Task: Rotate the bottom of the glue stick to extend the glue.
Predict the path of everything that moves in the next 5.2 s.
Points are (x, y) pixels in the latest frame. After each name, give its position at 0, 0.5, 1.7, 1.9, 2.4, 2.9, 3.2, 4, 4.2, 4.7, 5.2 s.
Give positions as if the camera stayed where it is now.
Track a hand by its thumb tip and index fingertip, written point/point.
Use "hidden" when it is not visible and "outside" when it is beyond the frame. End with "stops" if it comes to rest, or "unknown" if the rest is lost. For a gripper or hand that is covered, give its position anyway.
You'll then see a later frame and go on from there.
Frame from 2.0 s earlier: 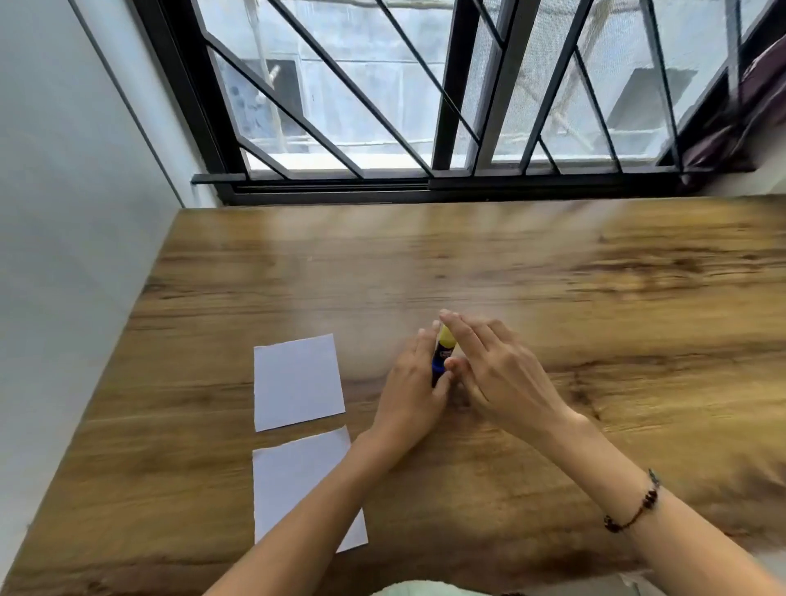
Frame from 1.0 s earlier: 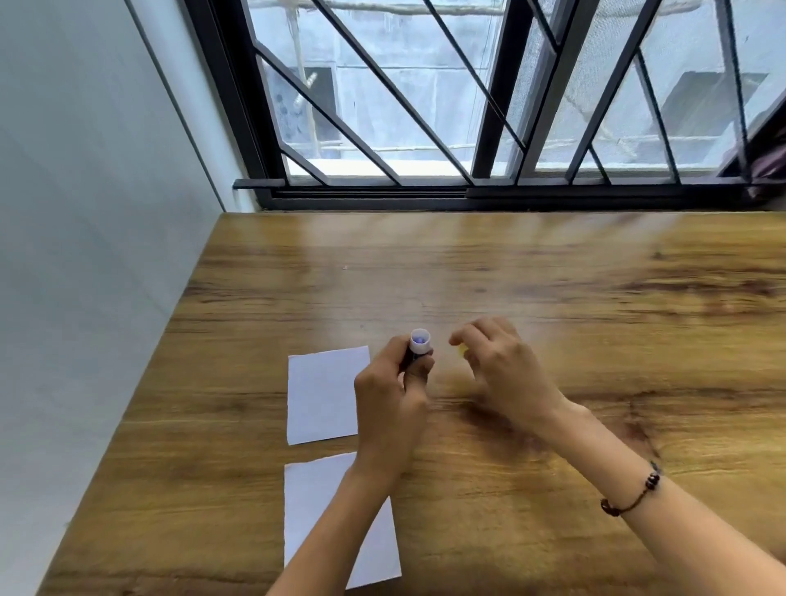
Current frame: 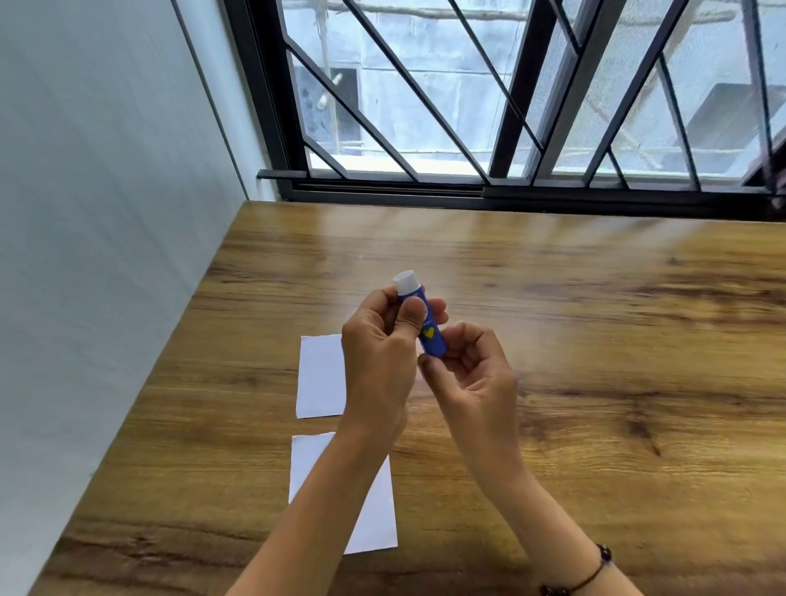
blue glue stick: (422, 316) (424, 324) (414, 326) (417, 326) (411, 328) (415, 323) (412, 324) (404, 335) (417, 336) (408, 338) (416, 341)
left hand: (417, 296)/(428, 283) (416, 305)/(433, 297) (404, 313)/(420, 303) (405, 313)/(422, 302) (401, 314)/(419, 304) (401, 309)/(424, 299) (400, 310)/(419, 298) (392, 325)/(412, 314) (404, 326)/(428, 314) (400, 327)/(420, 316) (406, 335)/(426, 321)
right hand: (415, 357)/(433, 337) (437, 350)/(423, 348) (429, 344)/(404, 356) (433, 339)/(396, 353) (419, 348)/(400, 345) (426, 333)/(405, 345) (415, 351)/(397, 341) (417, 353)/(390, 362) (426, 344)/(417, 385) (417, 357)/(390, 355) (421, 352)/(381, 355)

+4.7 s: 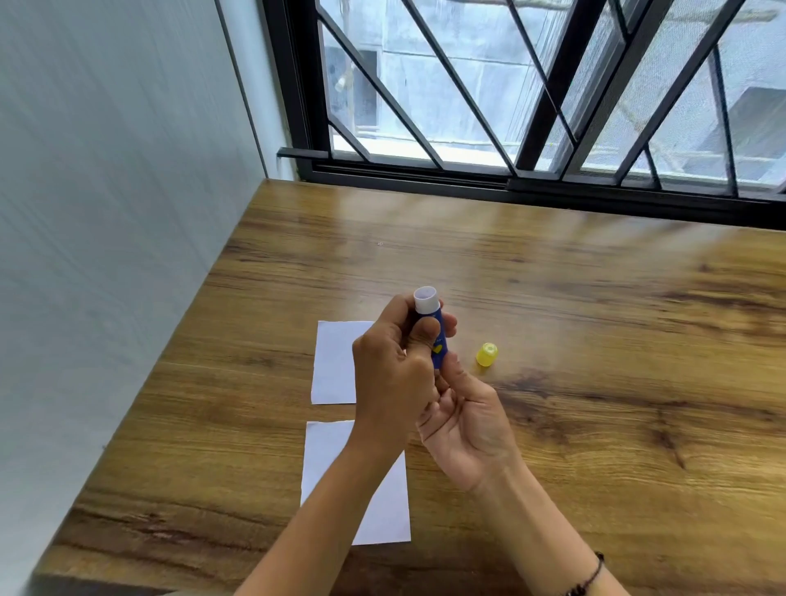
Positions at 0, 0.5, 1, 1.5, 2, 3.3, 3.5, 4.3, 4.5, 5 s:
right hand: (443, 350)/(416, 346) (447, 346)/(405, 346) (451, 356)/(427, 341) (458, 344)/(424, 342) (458, 343)/(425, 362) (458, 344)/(428, 363) (463, 339)/(427, 361) (454, 348)/(416, 349) (441, 362)/(422, 351) (439, 359)/(415, 344)

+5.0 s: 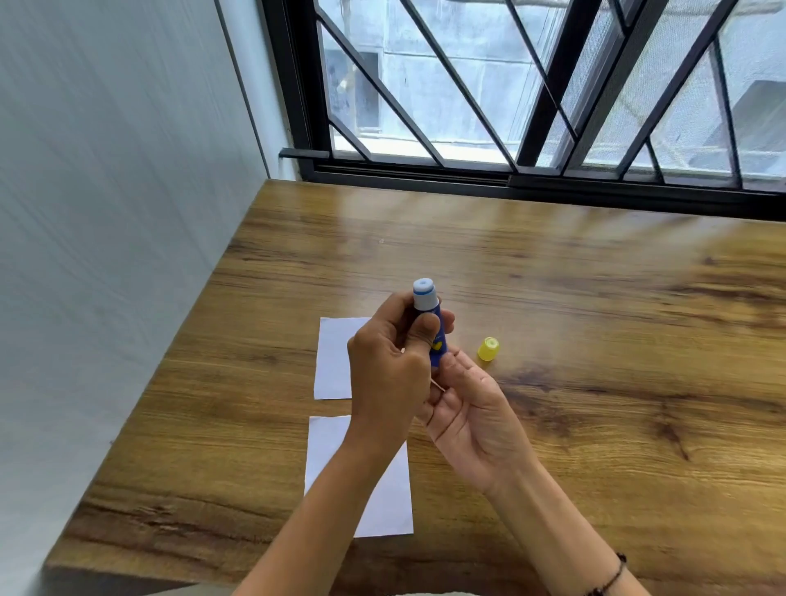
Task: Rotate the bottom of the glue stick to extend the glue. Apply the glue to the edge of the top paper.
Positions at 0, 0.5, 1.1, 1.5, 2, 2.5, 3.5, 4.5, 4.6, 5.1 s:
blue glue stick: (435, 326) (429, 330) (446, 321) (444, 286) (416, 261) (408, 267) (421, 295) (443, 295) (439, 289) (412, 278)
white paper square: (339, 358) (339, 358) (359, 357) (373, 339) (385, 332) (383, 333) (383, 333) (384, 351) stops
left hand: (431, 315)/(449, 303) (424, 318)/(439, 307) (375, 367)/(393, 326) (388, 356)/(395, 309) (409, 349)/(399, 298) (408, 348)/(400, 297) (409, 348)/(399, 298) (392, 320)/(379, 322) (392, 325)/(382, 325) (400, 340)/(398, 317)
right hand: (438, 351)/(415, 338) (444, 353)/(416, 350) (460, 328)/(454, 323) (446, 287)/(446, 279) (408, 251)/(416, 254) (396, 259)/(409, 254) (410, 290)/(420, 281) (431, 289)/(445, 288) (426, 281)/(440, 279) (403, 273)/(413, 270)

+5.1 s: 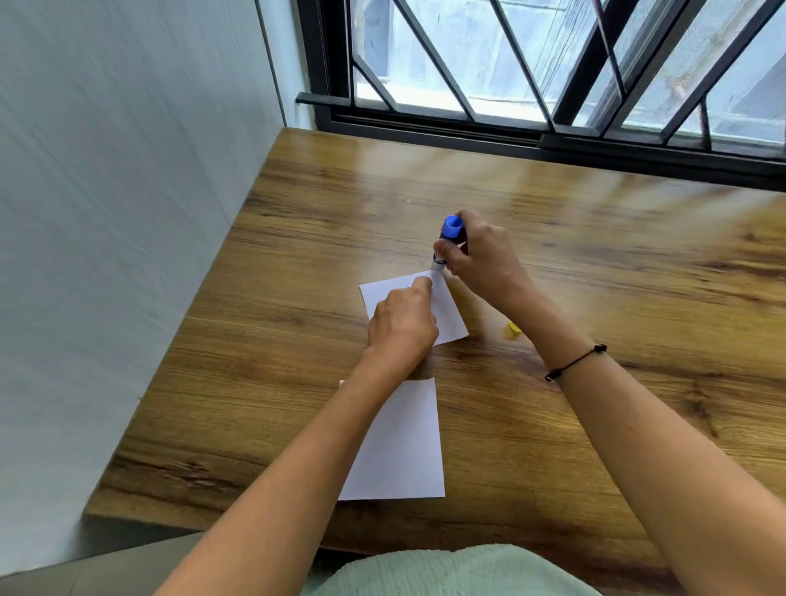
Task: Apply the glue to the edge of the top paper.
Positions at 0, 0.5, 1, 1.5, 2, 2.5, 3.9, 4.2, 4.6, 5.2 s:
blue glue stick: (447, 242) (456, 269) (479, 300) (492, 267) (450, 244) (447, 247) (501, 312) (508, 296) (477, 250) (453, 241)
white paper square: (414, 313) (414, 311) (408, 303) (432, 323) (428, 320) (427, 320) (417, 310) (425, 313) (422, 306) (422, 307)
left hand: (430, 307)/(426, 282) (428, 308)/(425, 283) (423, 295)/(415, 278) (414, 286)/(412, 296) (442, 299)/(416, 297) (440, 302)/(417, 298) (429, 287)/(405, 286) (402, 292)/(401, 291) (424, 315)/(419, 279) (423, 311)/(422, 285)
right hand: (438, 237)/(448, 234) (445, 266)/(454, 256) (468, 297)/(478, 290) (481, 257)/(495, 260) (441, 237)/(454, 233) (437, 243)/(450, 238) (488, 309)/(502, 306) (495, 290)/(508, 290) (467, 243)/(477, 242) (445, 239)/(453, 229)

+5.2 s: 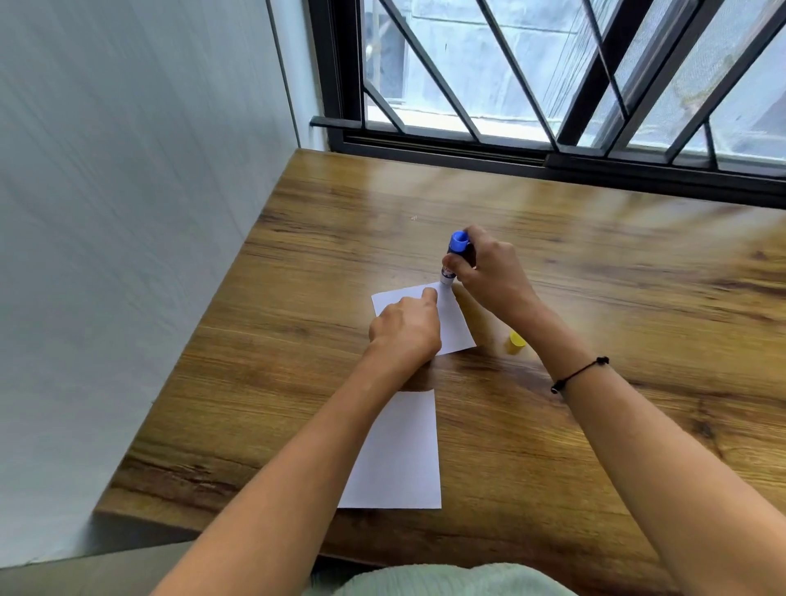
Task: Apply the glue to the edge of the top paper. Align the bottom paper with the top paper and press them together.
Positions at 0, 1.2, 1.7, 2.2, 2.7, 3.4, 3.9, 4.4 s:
blue glue stick: (454, 257) (497, 320) (517, 280) (503, 293) stops
white paper square: (424, 321) (425, 326) (431, 327) (433, 332) (433, 334) (419, 356) (397, 390) (390, 474)
white paper square: (389, 450) (389, 450) (389, 450) (389, 450) (389, 450) (389, 450) (470, 443) (478, 409)
left hand: (425, 325)/(425, 299) (425, 321)/(424, 296) (423, 322)/(422, 299) (422, 325)/(421, 308) (420, 325)/(421, 308) (421, 340)/(415, 317) (407, 363)/(404, 345) (401, 370)/(408, 366)
right hand: (446, 254)/(455, 246) (480, 323)/(490, 307) (509, 286)/(520, 262) (502, 303)/(505, 285) (508, 294)/(522, 251) (424, 387)/(434, 378) (493, 370)/(490, 370) (506, 348)/(509, 351)

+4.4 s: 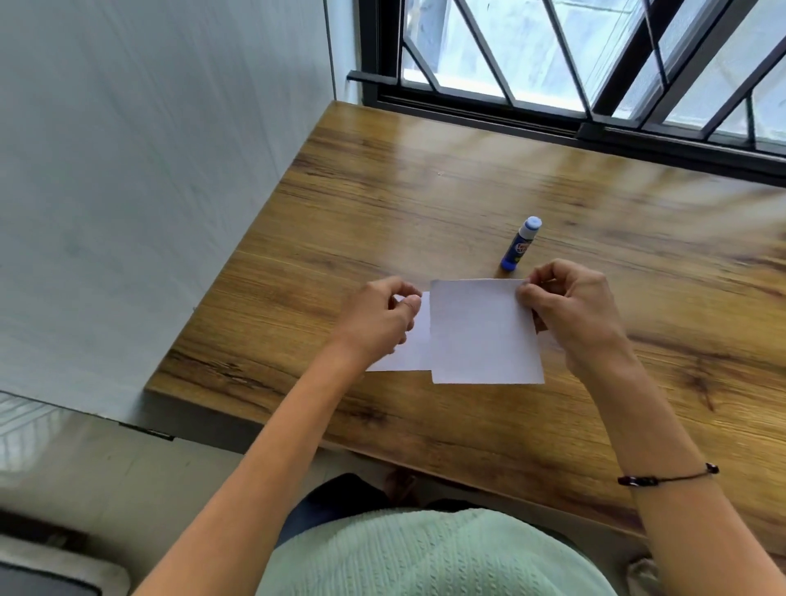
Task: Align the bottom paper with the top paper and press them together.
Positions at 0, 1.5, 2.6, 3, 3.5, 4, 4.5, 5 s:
white paper square: (485, 332) (413, 323) (414, 321) (413, 322) (412, 324) (413, 329) stops
left hand: (418, 296)/(424, 295) (360, 312)/(367, 277) (363, 313)/(372, 274) (363, 315)/(372, 273) (368, 315)/(370, 273) (381, 338)/(372, 278) (387, 339)/(374, 279) (391, 338)/(378, 277)
right hand: (517, 286)/(520, 286) (443, 295)/(441, 305) (444, 293)/(441, 304) (442, 293)/(440, 302) (441, 295)/(439, 307) (440, 307)/(447, 292) (457, 304)/(459, 284) (456, 298)/(456, 288)

